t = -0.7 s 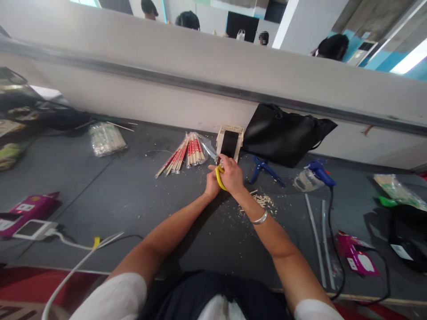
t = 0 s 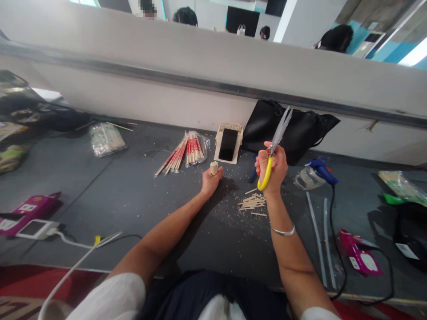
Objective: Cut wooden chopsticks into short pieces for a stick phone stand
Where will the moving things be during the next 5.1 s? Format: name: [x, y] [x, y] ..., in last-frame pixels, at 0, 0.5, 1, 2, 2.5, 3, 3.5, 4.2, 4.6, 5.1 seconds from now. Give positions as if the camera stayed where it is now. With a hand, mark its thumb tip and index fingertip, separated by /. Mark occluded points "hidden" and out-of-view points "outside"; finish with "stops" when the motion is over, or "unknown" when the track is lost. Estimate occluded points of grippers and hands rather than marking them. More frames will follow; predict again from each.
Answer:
yellow and red handled scissors: [272, 150] [270, 152] [267, 151] [267, 153] [258, 158] [254, 157] [254, 156] [267, 151] [252, 156] [236, 162]
bundle of short wooden sticks: [213, 171] [210, 170] [211, 166] [241, 170] [243, 171] [240, 168] [240, 169] [220, 169] [222, 168] [226, 170]
left hand: [223, 166]/[216, 177] [221, 165]/[215, 176] [223, 163]/[215, 172] [264, 181]/[243, 186] [256, 183]/[248, 188] [248, 178]/[239, 184] [247, 178]/[238, 184] [231, 166]/[223, 175] [232, 166]/[224, 175] [234, 170]/[232, 173]
right hand: [261, 148]/[264, 146] [258, 151]/[261, 146] [253, 151]/[258, 147] [247, 165]/[256, 147] [237, 168]/[246, 146] [239, 163]/[246, 146] [238, 161]/[245, 146] [249, 154]/[256, 144] [238, 163]/[245, 146] [231, 167]/[231, 148]

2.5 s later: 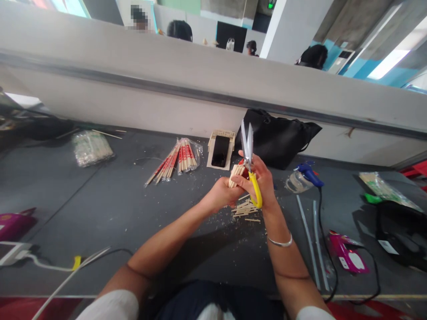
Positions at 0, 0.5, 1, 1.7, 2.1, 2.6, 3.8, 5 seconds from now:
yellow and red handled scissors: [249, 164] [245, 163] [245, 162] [258, 158] [244, 163] [228, 168] [237, 167] [259, 167]
bundle of short wooden sticks: [235, 178] [232, 175] [232, 176] [213, 175] [215, 175] [218, 176] [216, 175] [230, 160]
left hand: [248, 189]/[240, 195] [240, 184]/[232, 191] [240, 184]/[231, 191] [224, 172]/[216, 182] [225, 173]/[217, 182] [227, 176]/[225, 180] [222, 173]/[217, 181] [230, 168]/[222, 172]
right hand: [229, 175]/[237, 154] [231, 170]/[238, 154] [230, 168]/[236, 153] [241, 161]/[246, 151] [231, 170]/[236, 153] [224, 174]/[223, 155] [239, 174]/[232, 166] [250, 172]/[251, 161]

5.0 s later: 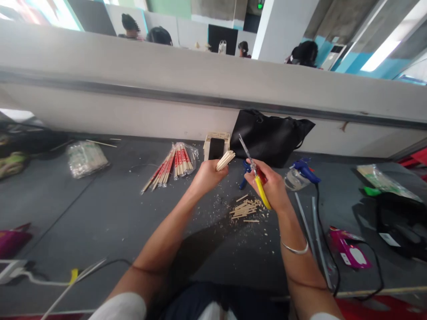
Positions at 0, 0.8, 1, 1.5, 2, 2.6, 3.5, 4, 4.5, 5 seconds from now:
yellow and red handled scissors: [253, 168] [241, 174] [242, 174] [247, 172] [250, 172] [249, 172] [250, 169] [249, 171] [256, 167] [246, 172]
bundle of short wooden sticks: [223, 163] [200, 163] [199, 162] [188, 158] [197, 169] [200, 170] [222, 164] [222, 166] [226, 170] [222, 166]
left hand: [225, 171]/[216, 175] [206, 145]/[196, 163] [202, 145]/[194, 163] [200, 143]/[195, 163] [206, 164]/[204, 175] [207, 166]/[206, 176] [232, 172]/[220, 179] [228, 175]/[220, 180] [229, 179]/[221, 181] [220, 172]/[214, 176]
right hand: [245, 173]/[245, 162] [227, 180]/[228, 170] [229, 179]/[229, 169] [233, 178]/[233, 166] [236, 176]/[236, 165] [236, 177]/[237, 165] [241, 175]/[242, 163] [242, 179]/[242, 165] [244, 172]/[245, 161] [241, 179]/[239, 165]

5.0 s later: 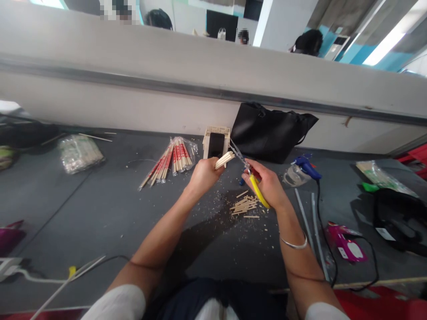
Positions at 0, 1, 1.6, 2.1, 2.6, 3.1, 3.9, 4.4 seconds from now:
yellow and red handled scissors: [248, 168] [245, 171] [246, 172] [259, 167] [271, 165] [278, 164] [251, 170] [250, 171]
bundle of short wooden sticks: [222, 161] [224, 166] [224, 167] [227, 169] [235, 177] [236, 172] [219, 167] [219, 168]
left hand: [220, 167]/[215, 172] [223, 167]/[216, 174] [221, 169]/[218, 174] [229, 171]/[219, 177] [243, 181]/[231, 186] [249, 180]/[242, 184] [226, 163]/[229, 165] [227, 163]/[229, 165]
right hand: [242, 175]/[240, 160] [244, 175]/[238, 160] [247, 177]/[238, 161] [250, 170]/[247, 159] [251, 173]/[252, 155] [257, 169]/[262, 156] [245, 174]/[242, 161] [245, 176]/[242, 160]

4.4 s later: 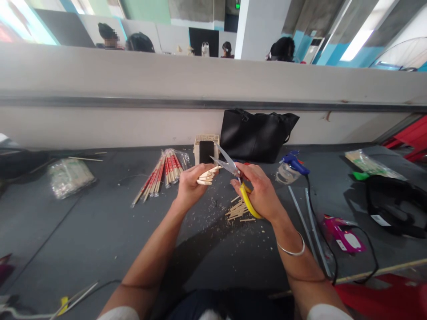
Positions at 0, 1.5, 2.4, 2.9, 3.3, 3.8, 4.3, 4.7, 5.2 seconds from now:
bundle of short wooden sticks: [207, 176] [207, 179] [208, 180] [205, 180] [204, 180] [202, 178] [200, 173] stops
left hand: [214, 170]/[217, 172] [214, 172]/[219, 171] [215, 172]/[218, 173] [212, 172]/[216, 176] [211, 172]/[214, 178] [212, 172]/[212, 177] [215, 173]/[209, 183] stops

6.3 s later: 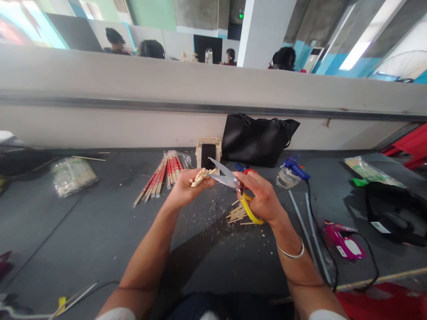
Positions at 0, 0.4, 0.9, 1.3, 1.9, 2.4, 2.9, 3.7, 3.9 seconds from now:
yellow and red handled scissors: [238, 185] [236, 182] [236, 182] [238, 183] [237, 184] [237, 185] [236, 185] [261, 170] [258, 171]
left hand: [216, 181]/[207, 188] [218, 178]/[206, 186] [217, 178]/[209, 183] [218, 178]/[209, 184] [218, 179]/[207, 186] [217, 186]/[210, 187] [219, 185]/[211, 186] [218, 174]/[207, 179] [219, 175]/[209, 183]
right hand: [240, 188]/[228, 175] [239, 185]/[229, 173] [237, 186]/[228, 174] [235, 186]/[229, 174] [237, 187]/[227, 176] [238, 188]/[228, 176] [238, 189]/[227, 177] [250, 174]/[248, 165] [248, 175]/[246, 166]

